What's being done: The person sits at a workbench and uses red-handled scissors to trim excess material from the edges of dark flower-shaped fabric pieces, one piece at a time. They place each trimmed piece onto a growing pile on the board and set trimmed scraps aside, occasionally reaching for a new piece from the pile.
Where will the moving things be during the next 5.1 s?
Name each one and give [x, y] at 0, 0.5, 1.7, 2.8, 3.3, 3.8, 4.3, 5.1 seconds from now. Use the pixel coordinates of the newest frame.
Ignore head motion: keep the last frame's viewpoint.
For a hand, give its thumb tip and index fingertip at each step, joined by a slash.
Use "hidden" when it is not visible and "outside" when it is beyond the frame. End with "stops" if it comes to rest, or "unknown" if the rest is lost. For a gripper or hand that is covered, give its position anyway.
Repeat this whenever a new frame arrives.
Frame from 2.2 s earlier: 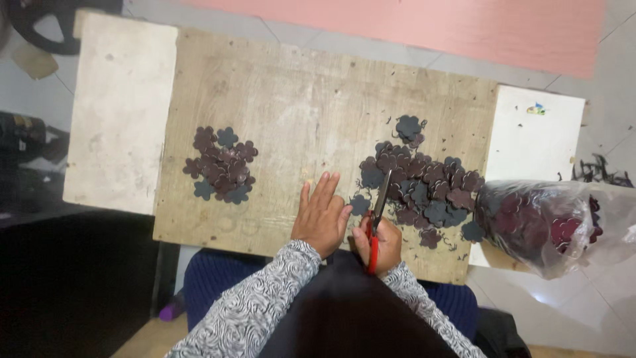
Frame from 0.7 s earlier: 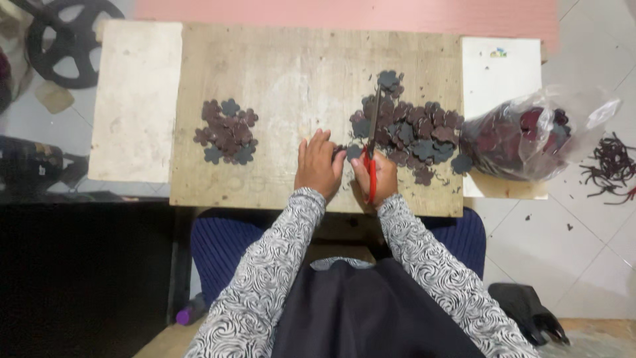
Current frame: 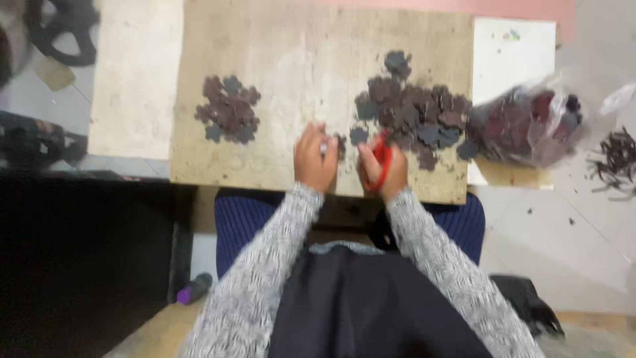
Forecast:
red-handled scissors: [382, 149] [455, 163] [447, 186] [360, 224] stops
dark brown flower-shaped fabric piece: [340, 145] [374, 191] [352, 200] [340, 199] [341, 200] [337, 199] [331, 193] [327, 186]
left hand: [335, 137]/[332, 141] [359, 183]/[369, 183] [347, 204]/[346, 193] [338, 199]/[332, 194] [340, 200]/[331, 197] [338, 198]/[331, 192] [335, 195]/[328, 185] [330, 190]/[319, 175]
right hand: [361, 147]/[368, 151] [385, 185]/[400, 180] [378, 212]/[391, 202] [354, 274]/[332, 211] [359, 267]/[341, 234] [363, 260]/[347, 243] [362, 255]/[351, 245] [358, 252]/[354, 247]

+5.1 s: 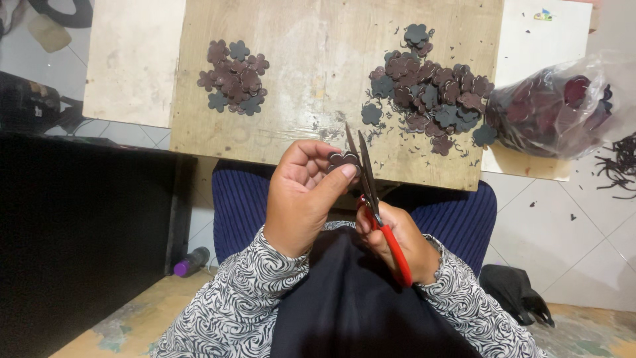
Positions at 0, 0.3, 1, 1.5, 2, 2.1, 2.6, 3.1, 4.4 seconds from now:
dark brown flower-shaped fabric piece: [344, 165] [343, 164] [340, 159] [340, 159] [345, 167] [344, 170] [359, 184] [360, 182] [349, 178]
left hand: [347, 170]/[336, 153] [345, 169]/[334, 150] [339, 168]/[325, 145] [337, 168]/[323, 142] [342, 170]/[340, 156] [341, 171]/[336, 159] [355, 183]/[349, 176] [353, 178]/[347, 173] [349, 176]/[342, 170]
right hand: [372, 237]/[366, 231] [372, 237]/[367, 232] [368, 239]/[366, 234] [365, 238]/[366, 233] [382, 240]/[354, 221] [375, 243]/[348, 219] [379, 241]/[345, 213] [376, 239]/[347, 214] [370, 231]/[355, 226]

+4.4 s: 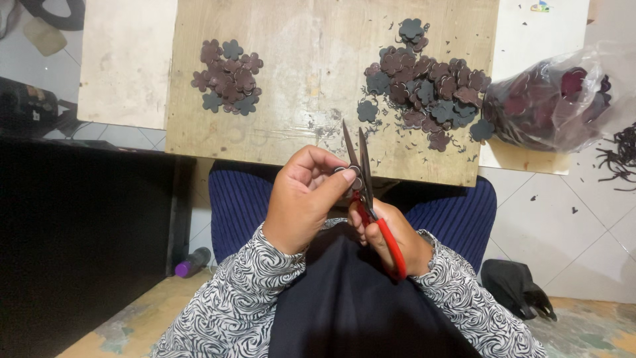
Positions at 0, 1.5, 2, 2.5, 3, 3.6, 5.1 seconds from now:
dark brown flower-shaped fabric piece: [348, 177] [334, 161] [334, 164] [340, 166] [344, 167] [347, 168] [337, 167]
left hand: [348, 175]/[341, 169] [334, 167]/[322, 144] [337, 169]/[321, 142] [342, 172]/[326, 143] [343, 173]/[327, 146] [347, 174]/[331, 146] [337, 172]/[317, 137]
right hand: [370, 231]/[356, 226] [364, 229]/[357, 229] [368, 236]/[354, 228] [364, 239]/[348, 215] [366, 239]/[343, 187] [373, 236]/[342, 189] [365, 233]/[356, 227]

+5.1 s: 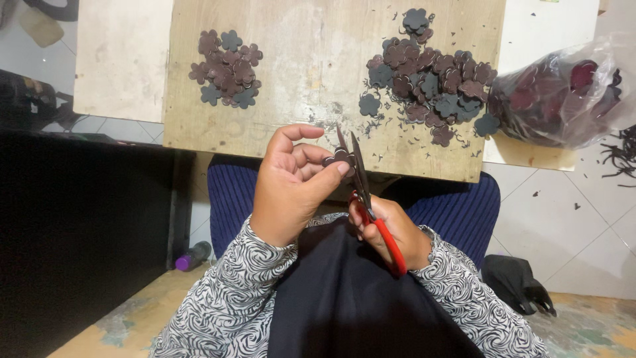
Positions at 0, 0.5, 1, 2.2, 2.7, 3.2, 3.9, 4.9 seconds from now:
left hand: [340, 168]/[319, 132] [336, 171]/[316, 129] [339, 172]/[336, 145] [345, 172]/[342, 152] [343, 170]/[335, 141] [346, 170]/[337, 145] [342, 168]/[330, 142] [340, 171]/[326, 147]
right hand: [368, 230]/[358, 223] [364, 233]/[358, 224] [377, 236]/[353, 217] [369, 237]/[346, 213] [367, 237]/[342, 193] [366, 232]/[345, 180] [366, 226]/[354, 217] [368, 230]/[340, 196]

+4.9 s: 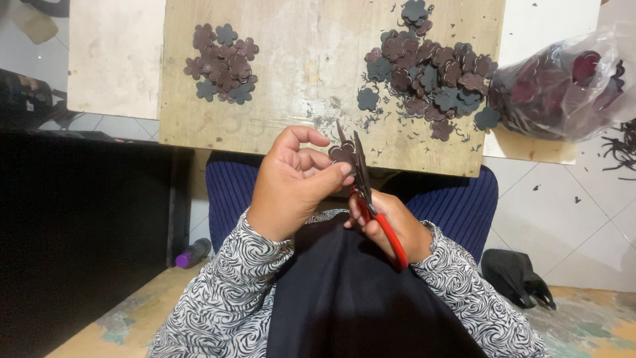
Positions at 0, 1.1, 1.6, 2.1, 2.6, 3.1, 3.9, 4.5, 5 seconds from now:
dark brown flower-shaped fabric piece: [343, 155] [342, 157] [339, 162] [337, 155] [333, 145] [334, 154] [341, 166] stops
left hand: [340, 167]/[325, 143] [340, 170]/[325, 143] [337, 173]/[326, 145] [329, 157]/[327, 150] [330, 154]/[328, 138] [337, 157]/[334, 149] [343, 167]/[335, 161] [344, 166]/[336, 160] [339, 165]/[333, 154]
right hand: [369, 227]/[340, 192] [371, 225]/[348, 205] [362, 231]/[352, 207] [374, 221]/[352, 199] [373, 217]/[352, 196] [364, 218]/[346, 188] [359, 221]/[345, 196] [363, 218]/[350, 207] [364, 217]/[353, 212]

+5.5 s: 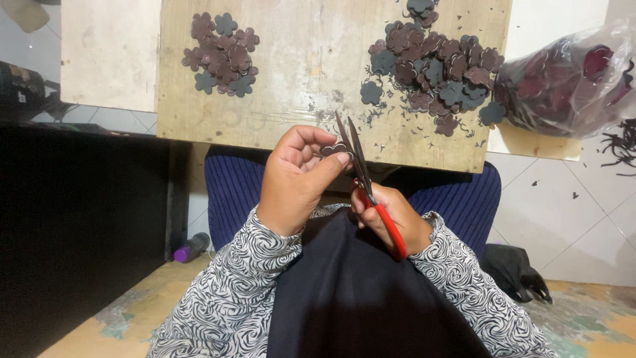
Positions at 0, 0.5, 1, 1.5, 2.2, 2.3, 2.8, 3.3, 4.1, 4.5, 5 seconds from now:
red-handled scissors: [366, 185] [372, 181] [368, 179] [366, 179] [377, 178] [378, 178] [372, 176] [369, 179] [363, 177] stops
dark brown flower-shaped fabric piece: [337, 152] [335, 149] [337, 148] [344, 155] [338, 134] [338, 133] [337, 137] [337, 151] [346, 159] [345, 159] [339, 156]
left hand: [341, 158]/[332, 139] [339, 155]/[330, 133] [336, 150]/[340, 138] [342, 154]/[344, 148] [311, 141]/[330, 120] [307, 140]/[330, 120] [328, 140]/[331, 125] [334, 149]/[334, 140] [342, 156]/[337, 148] [342, 156]/[338, 148] [337, 154]/[330, 137]
right hand: [367, 213]/[361, 212] [374, 214]/[357, 204] [370, 213]/[352, 199] [367, 215]/[346, 191] [379, 204]/[353, 188] [379, 203]/[353, 188] [374, 204]/[350, 189] [370, 209]/[347, 189] [361, 210]/[346, 191] [360, 210]/[346, 192] [360, 214]/[339, 192]

